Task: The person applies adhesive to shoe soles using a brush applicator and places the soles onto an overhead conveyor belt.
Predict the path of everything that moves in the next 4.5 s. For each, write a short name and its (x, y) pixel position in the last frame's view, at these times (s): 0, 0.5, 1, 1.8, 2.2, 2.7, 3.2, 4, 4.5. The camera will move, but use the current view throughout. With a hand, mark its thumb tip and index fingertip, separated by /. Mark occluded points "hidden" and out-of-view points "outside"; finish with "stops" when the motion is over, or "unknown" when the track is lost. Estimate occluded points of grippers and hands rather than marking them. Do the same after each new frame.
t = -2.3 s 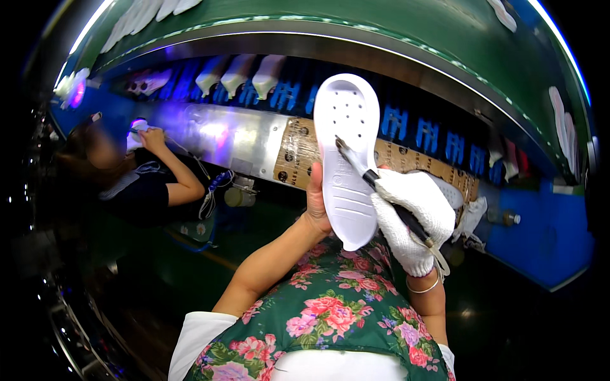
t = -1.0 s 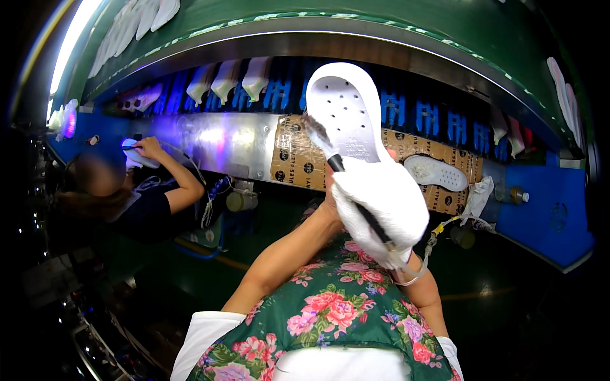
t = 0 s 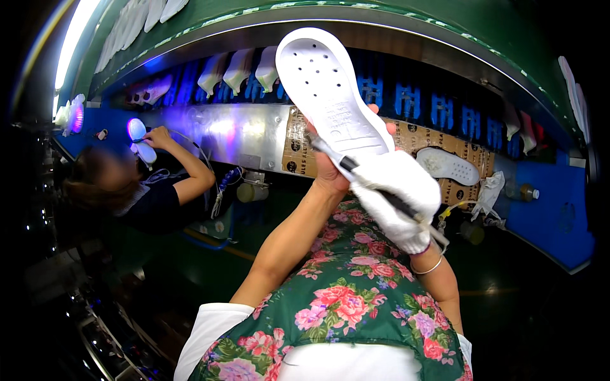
black-handled glue brush: (370, 184) (361, 198) (370, 185) (359, 201) (350, 214) (366, 198) (379, 165) (393, 180) (381, 168)
white shoe sole: (334, 107) (327, 105) (349, 100) (385, 124) (374, 115) (356, 110) (350, 128) (302, 103) outside
left hand: (297, 119)/(362, 99) (280, 116)/(356, 98) (278, 102)/(359, 88) (306, 92)/(384, 102) (295, 91)/(379, 96) (309, 92)/(370, 98) (312, 113)/(363, 114) (244, 122)/(321, 97) (197, 12)/outside
right hand: (363, 184)/(363, 166) (355, 202)/(349, 190) (358, 198)/(356, 185) (353, 215)/(348, 204) (348, 217)/(345, 205) (363, 202)/(363, 187) (371, 175)/(367, 163) (398, 184)/(395, 170) (390, 167)/(386, 156)

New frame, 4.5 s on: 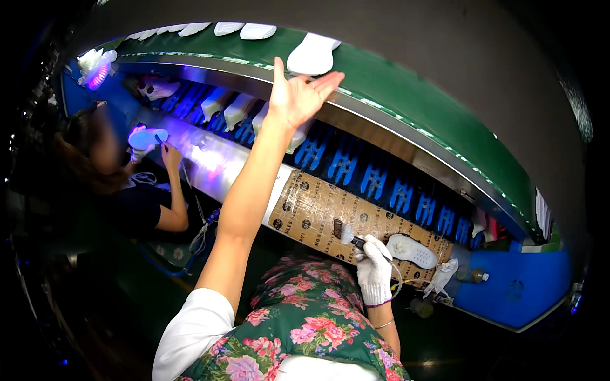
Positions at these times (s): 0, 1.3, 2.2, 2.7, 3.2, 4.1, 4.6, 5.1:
black-handled glue brush: (362, 244) (373, 229) (368, 246) (368, 243) (351, 250) (324, 262) (339, 258) (330, 263)
white shoe sole: (258, 31) (201, 112) (336, 241) (353, 244) (337, 234) (311, 195) (306, 187) (331, 187)
left hand: (279, 58)/(324, 67) (158, 137)/(152, 125) (301, 210)/(354, 228) (329, 220)/(366, 222) (304, 208)/(351, 207) (261, 178)/(335, 197) (261, 165)/(332, 175) (289, 154)/(354, 177)
right hand: (370, 245)/(368, 235) (384, 229)/(382, 220) (361, 250)/(368, 240) (365, 243)/(368, 236) (348, 253)/(352, 246) (320, 270)/(316, 260) (326, 269)/(327, 258) (324, 274)/(319, 266)

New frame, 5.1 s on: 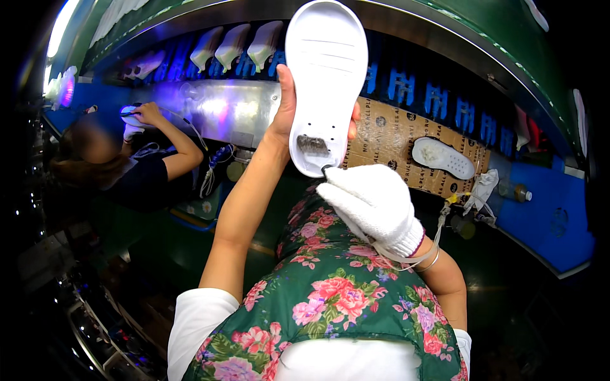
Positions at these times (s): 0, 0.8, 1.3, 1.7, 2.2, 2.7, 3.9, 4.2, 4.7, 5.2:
black-handled glue brush: (341, 186) (338, 198) (351, 191) (336, 204) (366, 173) (398, 141) (360, 143) (374, 137) (348, 145) (348, 140)
white shoe sole: (324, 90) (363, 137) (354, 146) (352, 135) (352, 127) (359, 124) (352, 133) (352, 126) (350, 113) (342, 100)
left hand: (263, 67)/(353, 74) (371, 100)/(376, 132) (386, 119)/(368, 132) (382, 105)/(367, 122) (361, 87)/(373, 112) (359, 115)/(374, 107) (323, 143)/(366, 131) (319, 134)/(375, 126) (313, 120)/(380, 117) (302, 111)/(372, 103)
right hand: (338, 201)/(327, 192) (343, 212)/(327, 204) (347, 203)/(338, 194) (336, 209)/(326, 199) (366, 180)/(366, 165) (389, 146)/(391, 130) (355, 157)/(350, 133) (364, 147)/(367, 126) (330, 164)/(344, 122) (351, 143)/(355, 118)

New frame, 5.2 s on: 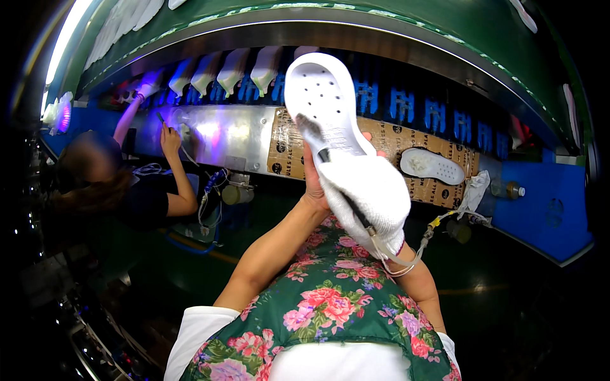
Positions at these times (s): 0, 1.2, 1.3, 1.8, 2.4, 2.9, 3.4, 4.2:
black-handled glue brush: (335, 176) (334, 196) (328, 201) (343, 196) (337, 202) (321, 210) (331, 197) (354, 174)
white shoe sole: (330, 129) (304, 106) (304, 107) (320, 110) (351, 119) (350, 126) (330, 106) (268, 132)
left hand: (292, 142)/(359, 129) (257, 120)/(331, 103) (254, 121)/(325, 98) (254, 115)/(330, 96) (285, 97)/(353, 102) (272, 100)/(348, 113) (261, 95)/(339, 88) (215, 143)/(285, 113)
right hand: (339, 178)/(341, 156) (326, 208)/(317, 199) (326, 210)/(316, 201) (334, 208)/(333, 192) (336, 216)/(327, 204) (320, 223)/(309, 214) (324, 210)/(321, 196) (351, 183)/(351, 167)

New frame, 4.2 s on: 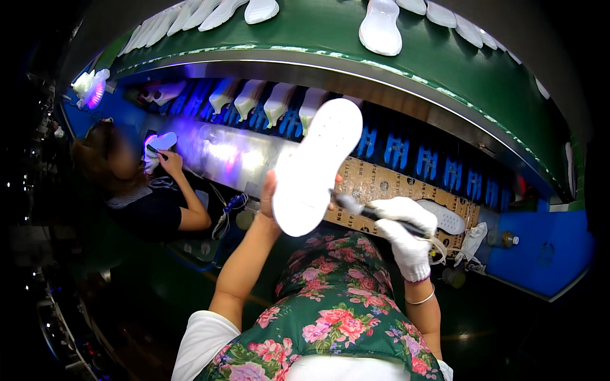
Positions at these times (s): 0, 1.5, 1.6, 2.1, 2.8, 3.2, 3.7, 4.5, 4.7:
black-handled glue brush: (379, 215) (355, 211) (355, 209) (368, 206) (369, 205) (356, 209) (345, 214) (334, 217) (327, 234)
white shoe sole: (316, 169) (317, 21) (317, 21) (317, 21) (317, 21) (317, 21) hidden hidden hidden
white shoe sole: (261, 10) (241, 17) (236, 23) (282, 207) (336, 204) (351, 208) (328, 189) (301, 160) (298, 156)
left hand: (263, 167)/(325, 153) (230, 42)/(218, 39) (219, 52)/(206, 50) (268, 156)/(283, 153) (295, 181)/(354, 181) (314, 187)/(362, 182) (286, 171)/(335, 161) (258, 152)/(330, 158) (254, 147)/(325, 144)
right hand: (376, 222)/(378, 209) (356, 210)/(357, 200) (359, 207)/(360, 197) (359, 213)/(360, 201) (362, 210)/(367, 197) (357, 211)/(351, 201) (343, 219)/(341, 207) (326, 228)/(319, 216) (322, 237)/(314, 226)

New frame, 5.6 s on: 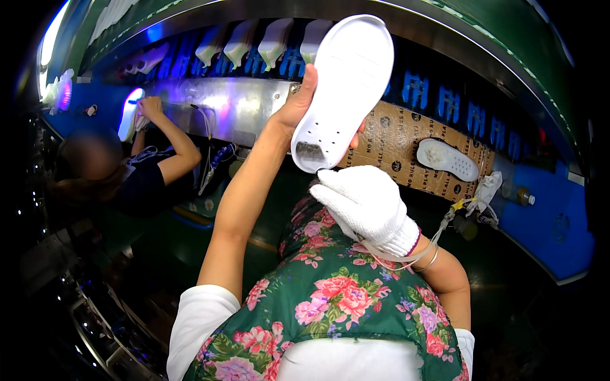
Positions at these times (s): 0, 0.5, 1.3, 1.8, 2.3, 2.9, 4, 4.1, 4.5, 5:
black-handled glue brush: (334, 187) (337, 198) (354, 182) (380, 155) (407, 132) (385, 170) (375, 147) (377, 146) (375, 153) (370, 149)
white shoe sole: (343, 93) (362, 133) (357, 135) (357, 119) (363, 117) (347, 122) (360, 124) stops
left hand: (292, 61)/(366, 88) (379, 100)/(375, 117) (396, 119)/(372, 117) (380, 82)/(373, 102) (359, 114)/(375, 106) (296, 129)/(367, 102) (329, 137)/(382, 133) (328, 136)/(382, 132) (323, 132)/(379, 125) (326, 137)/(383, 135)
right hand: (332, 201)/(322, 188) (336, 203)/(328, 193) (347, 187)/(343, 176) (378, 160)/(379, 144) (397, 133)/(397, 120) (373, 183)/(378, 161) (368, 164)/(366, 142) (369, 163)/(366, 141) (367, 167)/(367, 145) (365, 164)/(364, 140)

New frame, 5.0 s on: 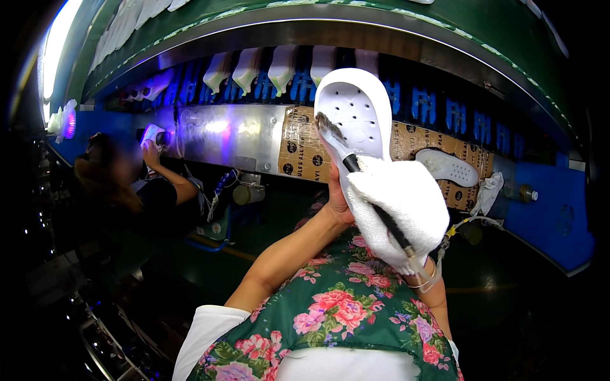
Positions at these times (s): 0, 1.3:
black-handled glue brush: (363, 181) (367, 158)
white shoe sole: (356, 150) (345, 125)
left hand: (325, 161)/(381, 154) (299, 130)/(364, 111)
right hand: (360, 193)/(356, 175) (360, 173)/(361, 160)

